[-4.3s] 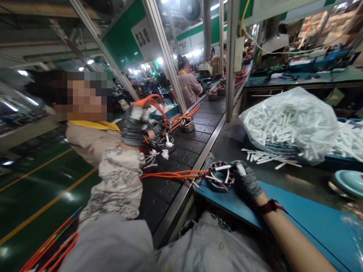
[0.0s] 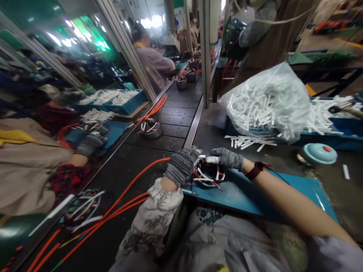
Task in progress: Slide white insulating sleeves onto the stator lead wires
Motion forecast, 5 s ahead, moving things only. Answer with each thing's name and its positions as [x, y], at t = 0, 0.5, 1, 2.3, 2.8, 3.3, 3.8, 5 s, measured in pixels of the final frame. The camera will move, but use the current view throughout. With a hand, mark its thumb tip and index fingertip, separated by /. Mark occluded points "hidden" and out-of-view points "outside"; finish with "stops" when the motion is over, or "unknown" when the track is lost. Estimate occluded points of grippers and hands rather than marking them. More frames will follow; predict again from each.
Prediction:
white insulating sleeve: [203, 157] [204, 160] [208, 160] [194, 160] stops
white insulating sleeve: hidden hidden hidden hidden [250, 149] [238, 160] [241, 163] [228, 164]
left hand: [196, 159]/[199, 152] [202, 159]/[203, 160] unknown
right hand: [204, 161]/[210, 165] [206, 160]/[206, 163] [209, 162]/[209, 162] [243, 151]/[243, 148] [252, 155]/[250, 148] [244, 162]/[241, 162] [247, 162]/[244, 162] [223, 164]/[227, 171]

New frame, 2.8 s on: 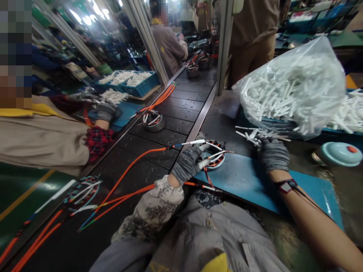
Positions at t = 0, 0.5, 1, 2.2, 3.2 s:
white insulating sleeve: [258, 141] [243, 148] [246, 151] [231, 151] [233, 152]
left hand: [207, 160]/[210, 147] [217, 150]/[222, 141] [218, 158]/[220, 149] [210, 159]/[216, 156] [202, 175]/[206, 169]
right hand: [259, 146]/[259, 139] [249, 150]/[245, 151] [252, 151]/[248, 151] [226, 150]/[229, 158] [212, 124]/[211, 122]

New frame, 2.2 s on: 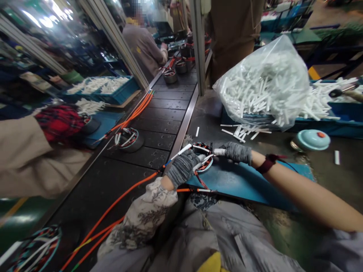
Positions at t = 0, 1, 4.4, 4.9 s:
stator with orange leads: [128, 140] [128, 140] hidden [222, 162]
left hand: [198, 163]/[204, 158] [192, 183]/[195, 175] unknown
right hand: [212, 152]/[217, 159] [196, 127]/[194, 125] [239, 168]/[234, 166] [237, 155]/[235, 143]

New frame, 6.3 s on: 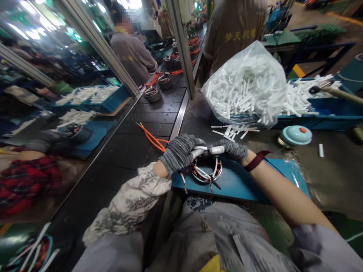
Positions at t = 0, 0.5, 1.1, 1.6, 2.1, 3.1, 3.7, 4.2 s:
stator with orange leads: [206, 167] [206, 167] [208, 168] [204, 164] [200, 161] stops
white insulating sleeve: [203, 148] [203, 155] [211, 155] [183, 158] stops
white insulating sleeve: hidden hidden hidden [218, 134] [229, 153] [216, 151] stops
white insulating sleeve: hidden hidden hidden hidden hidden [228, 132] [232, 157] [230, 174]
left hand: [203, 149]/[204, 143] [202, 155]/[202, 154] [216, 158]/[212, 149] [206, 180]/[208, 162] [199, 163]/[200, 154] [202, 174]/[204, 164] [205, 176]/[207, 169] [206, 178]/[208, 172]
right hand: [211, 153]/[206, 154] [204, 156]/[203, 155] [219, 151]/[215, 147] [218, 140]/[216, 138] [231, 154]/[230, 150] [227, 137]/[226, 136] [234, 162]/[232, 151] [236, 179]/[227, 174]

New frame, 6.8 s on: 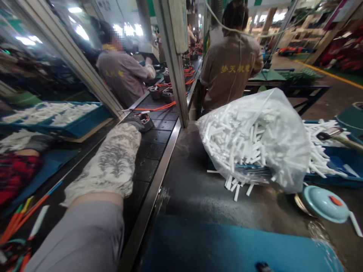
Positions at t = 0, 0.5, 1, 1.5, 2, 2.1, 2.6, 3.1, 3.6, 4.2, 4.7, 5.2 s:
white insulating sleeve: hidden hidden hidden outside outside outside outside outside outside outside [191, 271] [191, 271]
white insulating sleeve: hidden hidden hidden hidden hidden hidden hidden hidden hidden [259, 197] outside outside

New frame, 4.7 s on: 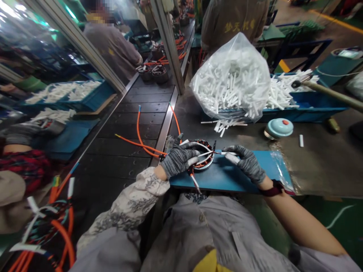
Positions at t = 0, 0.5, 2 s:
white insulating sleeve: [227, 153] [211, 153] [218, 152]
left hand: [198, 158]/[201, 157] [199, 157]/[204, 155] [198, 174]/[198, 170]
right hand: [226, 156]/[224, 152] [206, 153]/[207, 158] [215, 175]/[212, 178]

